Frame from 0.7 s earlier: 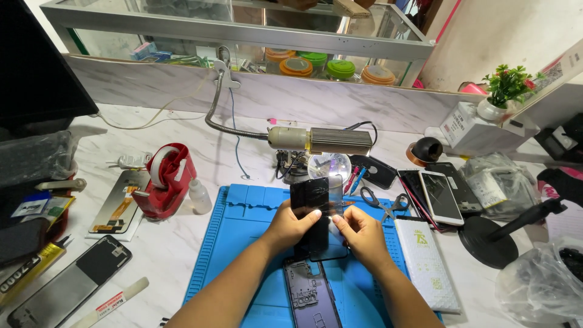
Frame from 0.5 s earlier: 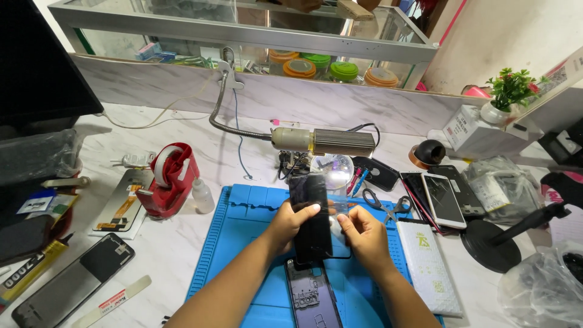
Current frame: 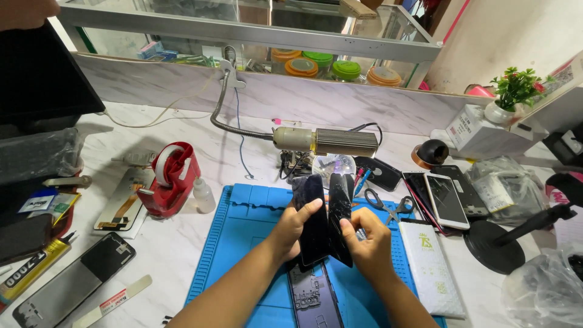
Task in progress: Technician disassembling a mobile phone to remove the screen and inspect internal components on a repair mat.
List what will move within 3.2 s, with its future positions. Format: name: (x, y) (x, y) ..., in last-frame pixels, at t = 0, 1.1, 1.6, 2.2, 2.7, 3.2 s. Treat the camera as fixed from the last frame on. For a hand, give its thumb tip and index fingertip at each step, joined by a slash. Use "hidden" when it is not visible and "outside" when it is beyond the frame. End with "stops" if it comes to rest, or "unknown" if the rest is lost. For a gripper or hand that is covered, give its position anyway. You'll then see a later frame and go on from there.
black phone with display: (312, 220) (301, 206) (314, 208) (331, 199) outside outside
cracked glass screen protector: (341, 219) (318, 219) (337, 233) (347, 229) (333, 227) (326, 230)
left hand: (322, 202)/(331, 198) (320, 206)/(321, 189) (329, 216)/(325, 193) (327, 214)/(329, 210) outside outside
right hand: (345, 221)/(353, 235) (310, 249)/(323, 219) (313, 248)/(324, 220) (320, 238)/(345, 211) (344, 216)/(358, 199) (337, 223)/(350, 207)

